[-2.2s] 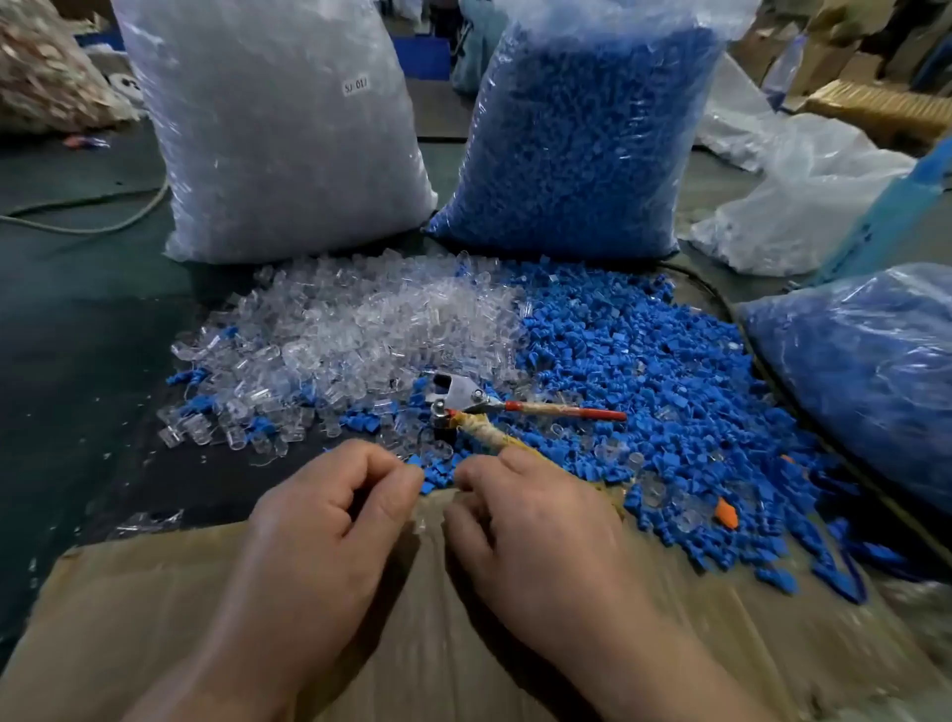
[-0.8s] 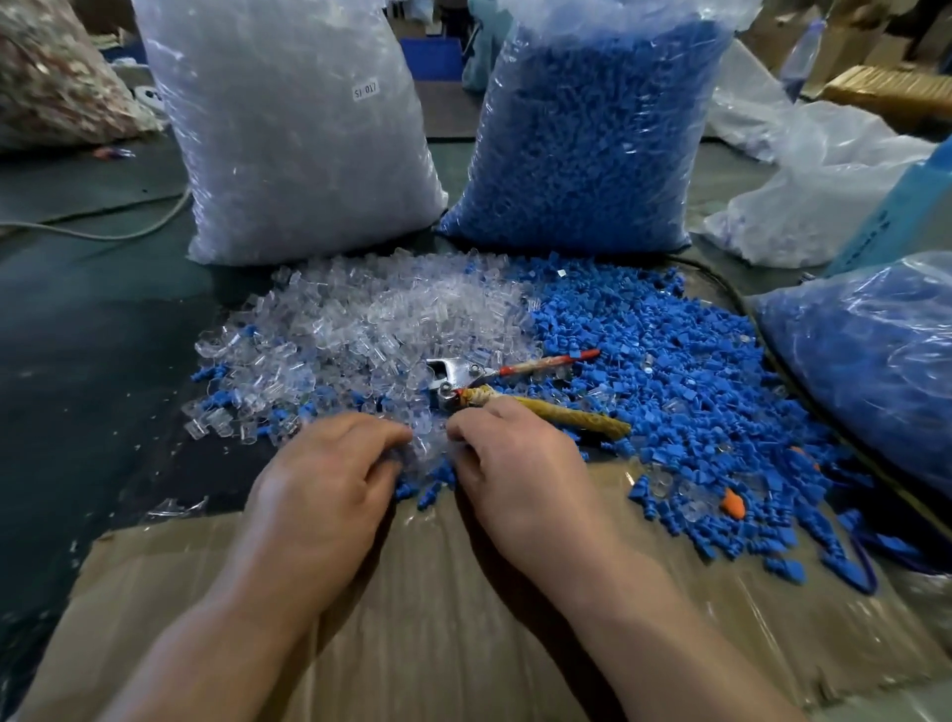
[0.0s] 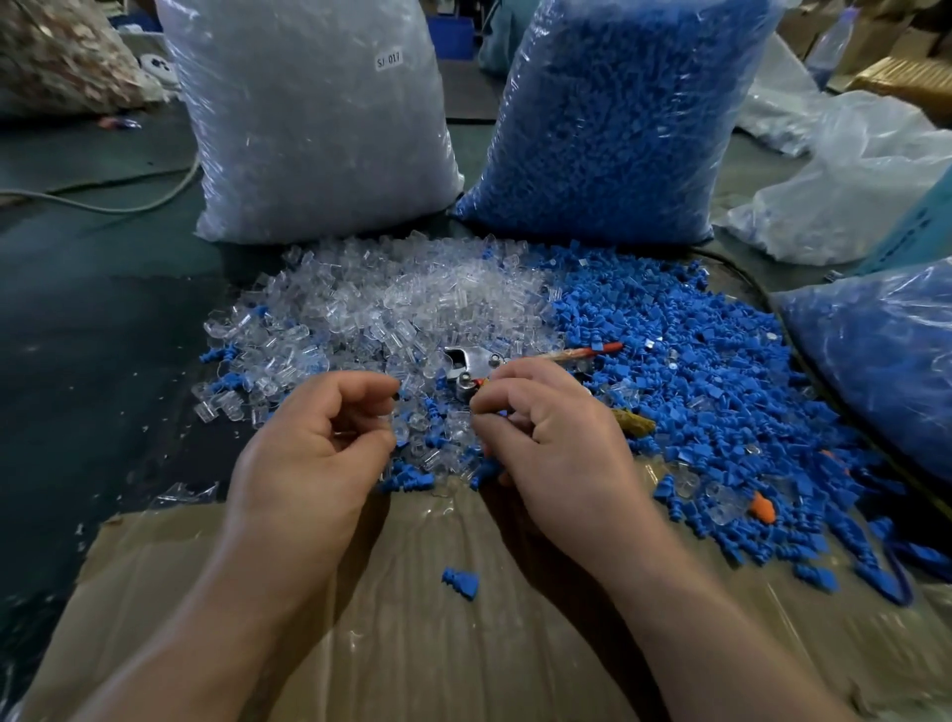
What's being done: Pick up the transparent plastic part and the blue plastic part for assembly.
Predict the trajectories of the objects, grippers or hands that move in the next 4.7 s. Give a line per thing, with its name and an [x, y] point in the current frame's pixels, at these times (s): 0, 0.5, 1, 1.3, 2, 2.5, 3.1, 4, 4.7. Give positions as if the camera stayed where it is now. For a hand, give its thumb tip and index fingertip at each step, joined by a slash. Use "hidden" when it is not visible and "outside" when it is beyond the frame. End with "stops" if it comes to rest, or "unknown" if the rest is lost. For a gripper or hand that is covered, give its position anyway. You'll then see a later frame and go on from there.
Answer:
pliers with red and yellow taped handles: [513, 368] [513, 368] [513, 368] [513, 368] [513, 368] [519, 376] [543, 322] [474, 411] [490, 409]
small blue and clear plastic part: hidden [424, 424] [425, 422] [431, 424] [416, 430] [420, 429] [411, 415] [398, 405] [393, 402]
left hand: [391, 432]/[393, 378] [416, 431]/[415, 387] [417, 432]/[413, 386] [428, 442]/[425, 398] [414, 438]/[407, 410] [416, 435]/[410, 406] [408, 427]/[405, 403] [386, 421]/[391, 398] [394, 414]/[388, 399]
right hand: [472, 411]/[464, 418] [430, 431]/[426, 424] [436, 417]/[432, 412] [441, 426]/[418, 412] [490, 425]/[488, 320] [545, 411]/[521, 331] [578, 376]/[557, 310] [522, 468]/[484, 391] [516, 452]/[508, 394]

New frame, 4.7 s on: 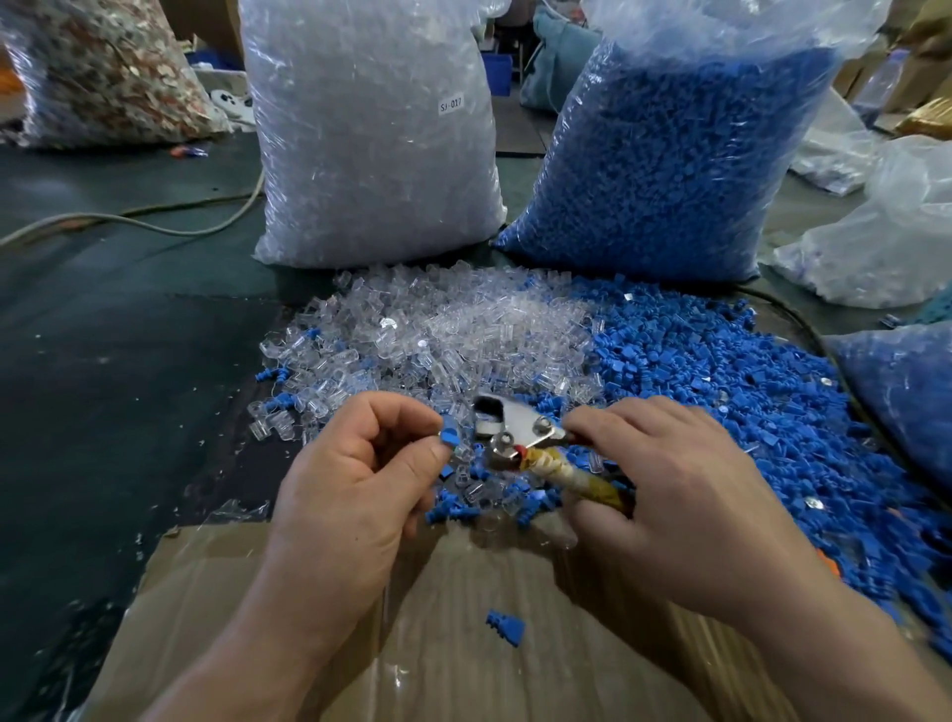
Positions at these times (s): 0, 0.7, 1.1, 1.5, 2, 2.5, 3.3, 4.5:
pliers with red and yellow taped handles: [550, 453] [582, 442] stops
small blue and clear plastic part: [448, 436] [497, 469] [505, 488] [446, 585] [480, 626] stops
small blue and clear plastic part: [506, 627] [506, 627] [506, 627] [506, 627] [509, 544] [494, 467] [501, 453] [504, 456]
left hand: [448, 448]/[444, 433] [492, 470]/[502, 451] [495, 493]/[499, 487] [456, 568]/[463, 546] [491, 564]/[469, 509] [477, 490]/[477, 460] [463, 480]/[485, 448] [494, 476]/[497, 446]
right hand: [569, 495]/[558, 432] [508, 477]/[520, 482] [513, 479]/[536, 524] [478, 625]/[528, 562] [490, 547]/[521, 543] [488, 473]/[504, 475] [503, 456]/[493, 449] [504, 467]/[503, 447]

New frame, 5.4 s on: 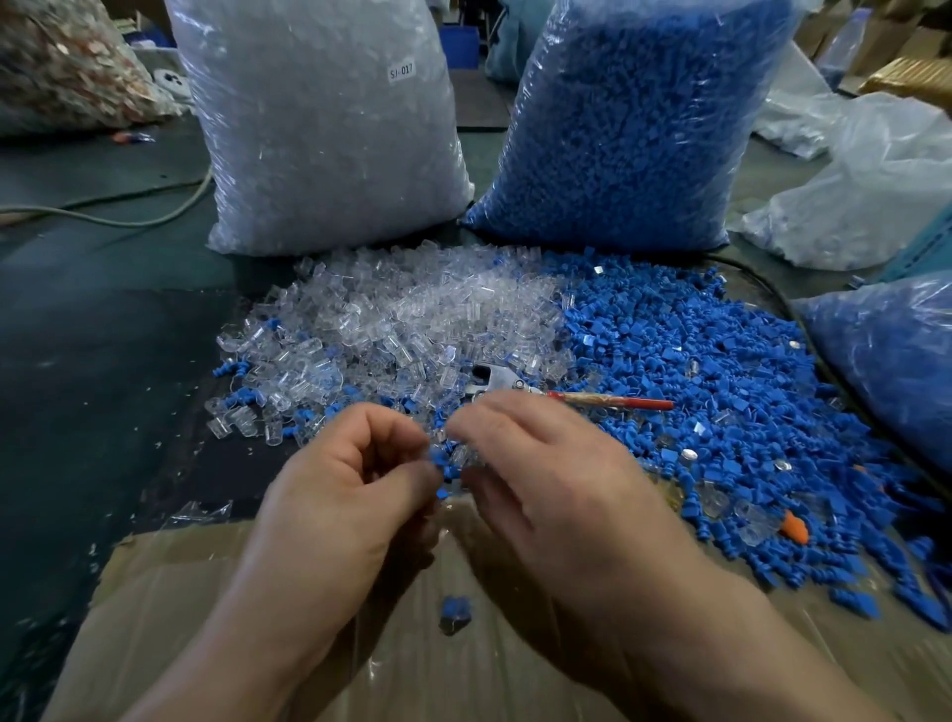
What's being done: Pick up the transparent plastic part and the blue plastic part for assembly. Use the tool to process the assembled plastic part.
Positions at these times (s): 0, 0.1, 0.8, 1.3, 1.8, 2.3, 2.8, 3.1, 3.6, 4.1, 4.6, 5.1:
pliers with red and yellow taped handles: [535, 395] [535, 395] [538, 401] [510, 402] [511, 427] [498, 438] [506, 440] [513, 446] [505, 448] [541, 405] [558, 406] [558, 406]
small blue and clear plastic part: [439, 454] [427, 448] [437, 450] [415, 420] [414, 423] [420, 439] [426, 436] [430, 438] [421, 439] [434, 451] [449, 439] [483, 469]
left hand: [449, 465]/[431, 454] [424, 465]/[422, 451] [431, 461]/[436, 441] [409, 449]/[410, 421] [421, 443]/[407, 416] [417, 458]/[418, 432] [425, 459]/[426, 434] [419, 461]/[427, 430] [423, 455]/[423, 430] [420, 460]/[432, 444] [436, 427]/[451, 449] [475, 476]/[480, 475]
right hand: [468, 459]/[446, 409] [513, 443]/[513, 363] [538, 433]/[543, 372] [530, 451]/[523, 388] [539, 473]/[513, 399] [513, 494]/[503, 421] [515, 491]/[499, 433] [510, 492]/[496, 434] [509, 492]/[500, 454] [522, 443]/[539, 379] [490, 454]/[483, 458] [486, 496]/[510, 539]

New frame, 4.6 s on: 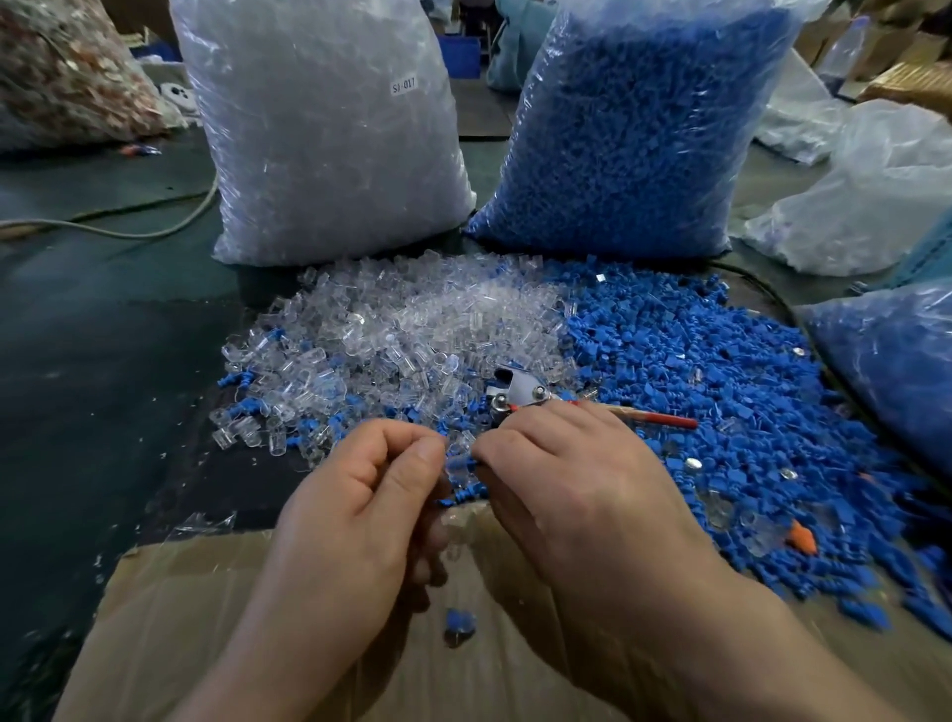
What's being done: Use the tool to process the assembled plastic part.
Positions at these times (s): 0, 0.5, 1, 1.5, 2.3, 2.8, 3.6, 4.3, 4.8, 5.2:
small blue and clear plastic part: [451, 451] [485, 481] [482, 494] [435, 575] [436, 563] [436, 563] [415, 594] [435, 608] stops
small blue and clear plastic part: hidden hidden hidden hidden hidden [407, 443] [406, 450] [460, 466] stops
left hand: [438, 441]/[453, 462] [477, 490]/[482, 488] [486, 524]/[471, 500] [452, 593]/[461, 529] [455, 477]/[428, 455] [417, 448]/[421, 428] [413, 457]/[402, 431] [475, 494]/[465, 456] [473, 492]/[456, 476] [462, 478]/[458, 473]
right hand: [492, 466]/[485, 469] [487, 510]/[512, 553] [481, 508]/[507, 557] [436, 539]/[512, 482] [463, 446]/[470, 430] [477, 432]/[482, 437] [417, 593]/[427, 579] [479, 464]/[461, 455] [464, 480]/[467, 466] [455, 485]/[469, 476]

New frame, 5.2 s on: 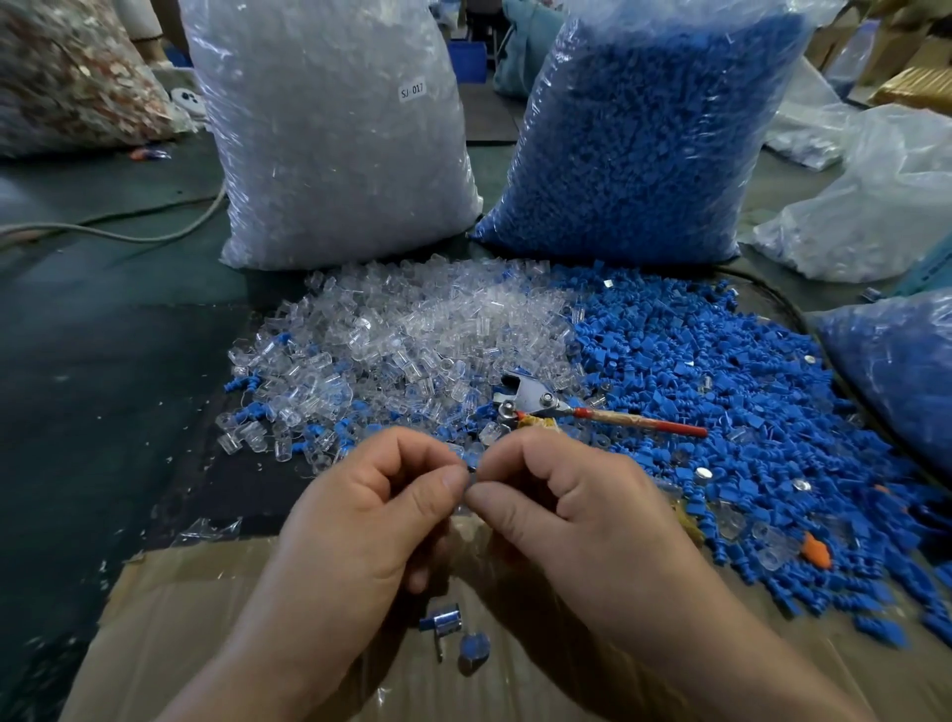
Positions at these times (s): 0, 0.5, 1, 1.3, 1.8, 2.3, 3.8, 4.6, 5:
pliers with red and yellow taped handles: [565, 417] [565, 417] [558, 419] [561, 419] [502, 450] [509, 457] [552, 435] stops
small blue and clear plastic part: [470, 478] [456, 467] [442, 468] [444, 469] [419, 446] [421, 438] [474, 505] [447, 504] [462, 548]
left hand: [471, 486]/[467, 481] [466, 493]/[466, 463] [426, 476]/[428, 470] [433, 481]/[439, 474] [412, 451]/[420, 443] [416, 464]/[421, 440] [471, 524]/[481, 500] [448, 531]/[451, 479] [454, 540]/[456, 533]
right hand: [464, 493]/[478, 484] [466, 510]/[438, 460] [546, 465]/[572, 372] [563, 445]/[576, 385] [526, 504]/[507, 424] [517, 511]/[493, 436] [492, 508]/[509, 549] [456, 515]/[458, 488] [441, 529]/[463, 516]

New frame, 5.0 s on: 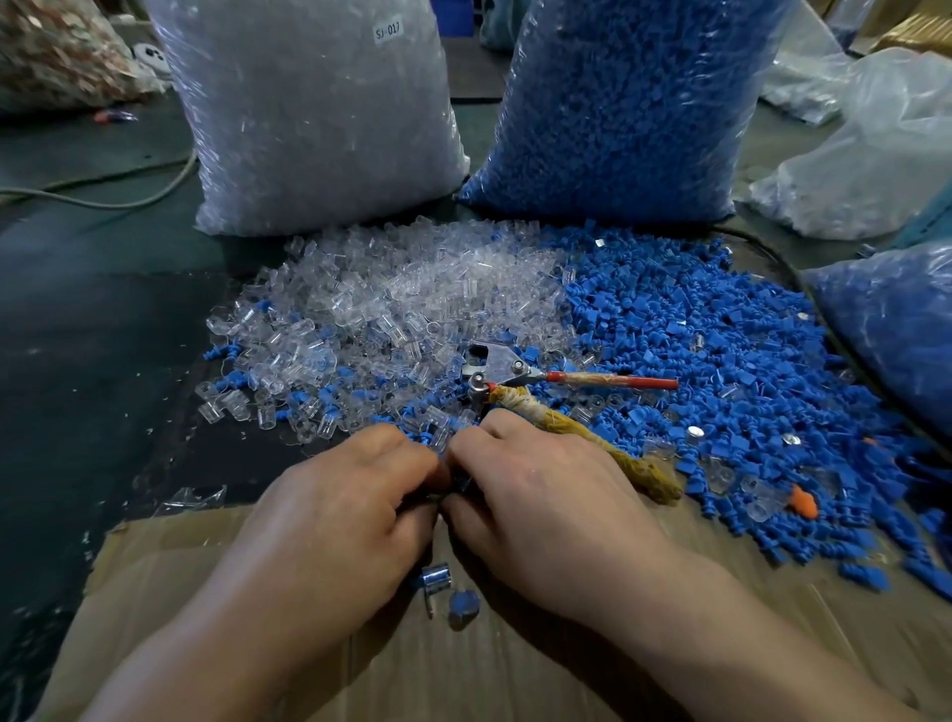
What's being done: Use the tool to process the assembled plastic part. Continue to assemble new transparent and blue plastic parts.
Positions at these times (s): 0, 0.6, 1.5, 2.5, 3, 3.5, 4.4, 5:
pliers with red and yellow taped handles: [538, 396] [538, 396] [538, 396] [538, 396] [538, 396] [538, 396] [538, 396] [539, 359]
small blue and clear plastic part: [450, 509] [479, 585] stops
small blue and clear plastic part: hidden hidden hidden [421, 420] [452, 416] [455, 419] [439, 428] [416, 415]
left hand: [442, 501]/[444, 495] [451, 477]/[415, 402] [414, 442]/[432, 418] [403, 421]/[420, 414] [439, 443]/[444, 404] [434, 410]/[446, 422] [455, 441]/[442, 422] [405, 429]/[415, 417]
right hand: [428, 490]/[451, 477] [440, 469]/[475, 422] [474, 424]/[472, 417] [463, 437]/[451, 410] [463, 438]/[454, 417] [471, 433]/[464, 422] [472, 438]/[441, 404] [546, 396]/[554, 337]

